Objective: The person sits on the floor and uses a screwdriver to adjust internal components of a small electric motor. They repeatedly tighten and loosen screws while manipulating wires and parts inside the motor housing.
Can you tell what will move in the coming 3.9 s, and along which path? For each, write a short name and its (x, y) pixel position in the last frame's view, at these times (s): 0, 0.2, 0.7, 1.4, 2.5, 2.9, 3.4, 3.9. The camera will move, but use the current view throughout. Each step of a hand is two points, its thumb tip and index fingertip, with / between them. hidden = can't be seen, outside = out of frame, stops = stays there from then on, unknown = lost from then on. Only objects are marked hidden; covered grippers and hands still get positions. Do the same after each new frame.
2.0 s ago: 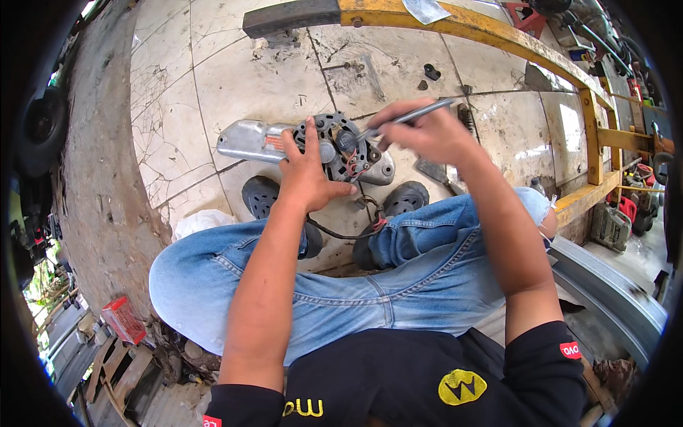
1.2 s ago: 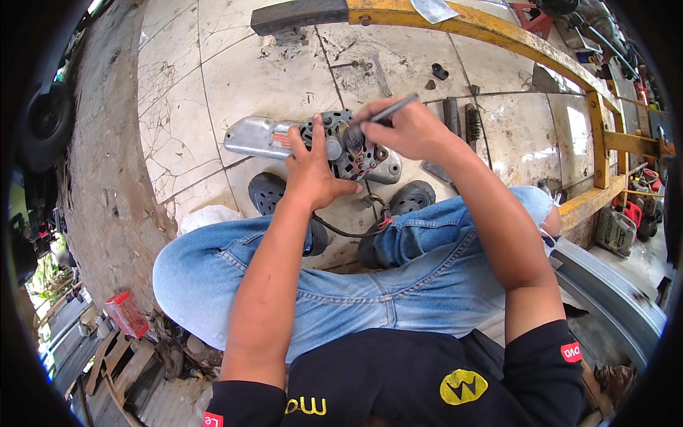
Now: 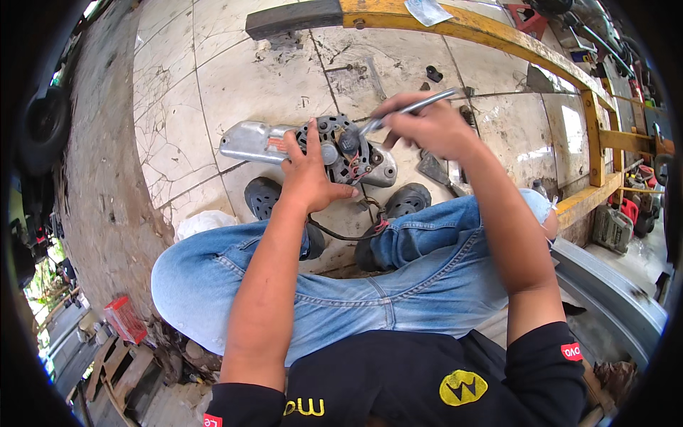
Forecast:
thin gray brush-like tool: (407, 110) (427, 93) (395, 126) (403, 119) hidden hidden hidden hidden
metal scraper with black handle: (437, 171) (437, 171) (437, 171) (437, 171) (440, 170) (444, 172) (476, 152) (411, 120)
left hand: (351, 195)/(308, 118) (352, 194)/(308, 118) (346, 195)/(305, 117) (352, 192)/(305, 118) (356, 201)/(309, 126) (358, 200)/(308, 126) (367, 193)/(312, 124) (371, 186)/(309, 124)
right hand: (389, 124)/(376, 121) (406, 106)/(393, 104) (390, 132)/(378, 130) (398, 126)/(391, 124) (444, 175)/(453, 173) (441, 181)/(453, 178) (482, 155)/(481, 154) (425, 131)/(407, 87)

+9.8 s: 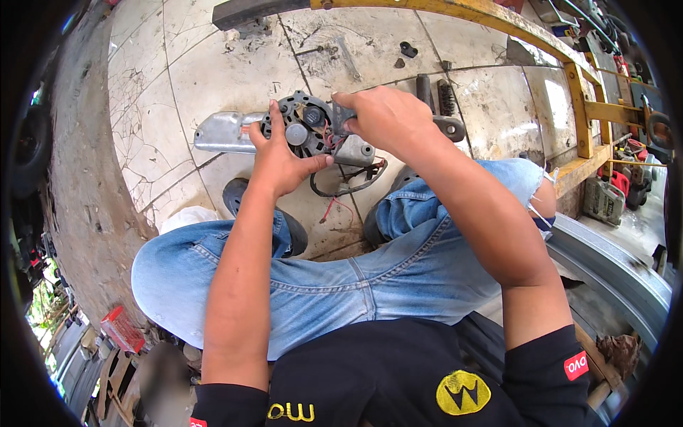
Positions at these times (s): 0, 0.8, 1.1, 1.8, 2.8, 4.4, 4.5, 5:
right hand: (357, 123)/(345, 108) (356, 130)/(345, 109) (357, 130)/(352, 123) (361, 132)/(356, 125) (357, 132)/(354, 118) (355, 126)/(351, 112) (358, 126)/(354, 112) (351, 123)/(347, 105)

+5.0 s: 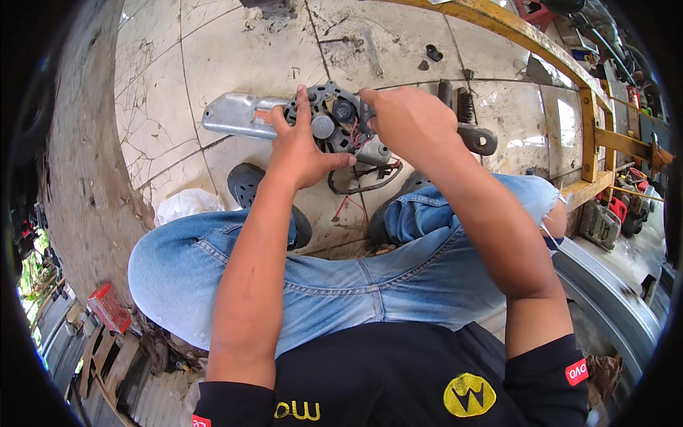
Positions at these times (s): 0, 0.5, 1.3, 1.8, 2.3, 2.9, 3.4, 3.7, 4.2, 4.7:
metal scraper with black handle: (375, 118) (394, 106) (383, 118) (383, 119) (391, 108) (387, 113) stops
right hand: (377, 122)/(374, 102) (391, 107)/(399, 95) (371, 128)/(387, 118) (372, 129)/(386, 117) (375, 124)/(388, 102) (373, 130)/(383, 105) (371, 129)/(384, 104) (372, 124)/(389, 98) (371, 127)/(384, 108) (373, 122)/(386, 104)

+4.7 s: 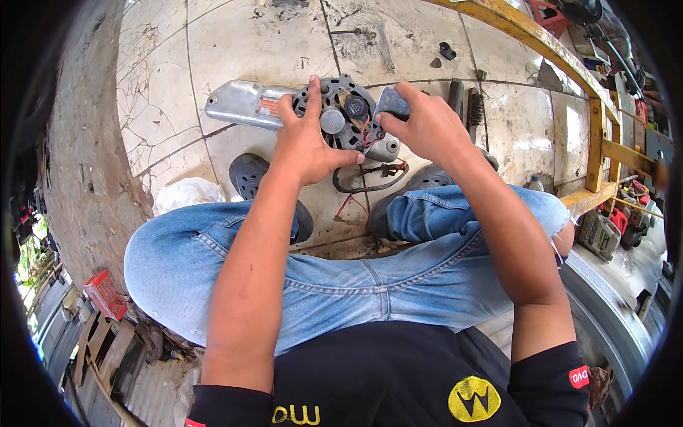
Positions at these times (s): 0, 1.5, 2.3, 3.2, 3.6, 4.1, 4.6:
right hand: (385, 118)/(400, 100) (383, 120)/(400, 105) (383, 118)/(395, 97) (378, 119)/(389, 98) (377, 120)/(388, 100) (387, 115)/(395, 99) (404, 114)/(399, 96)

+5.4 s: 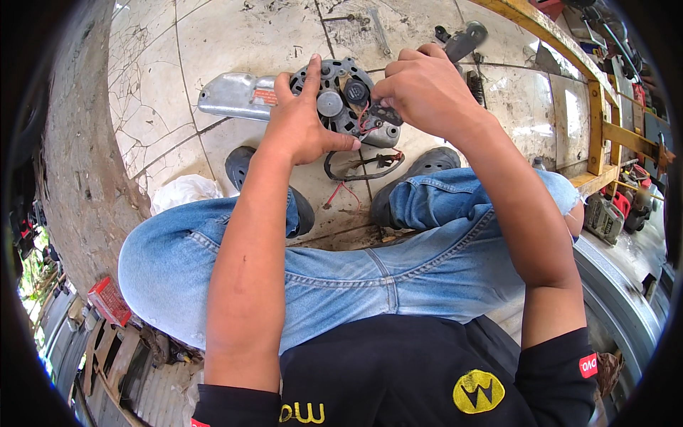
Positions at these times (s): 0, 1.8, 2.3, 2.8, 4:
right hand: (394, 100)/(382, 97) (389, 110)/(395, 87) (384, 109)/(389, 83) stops

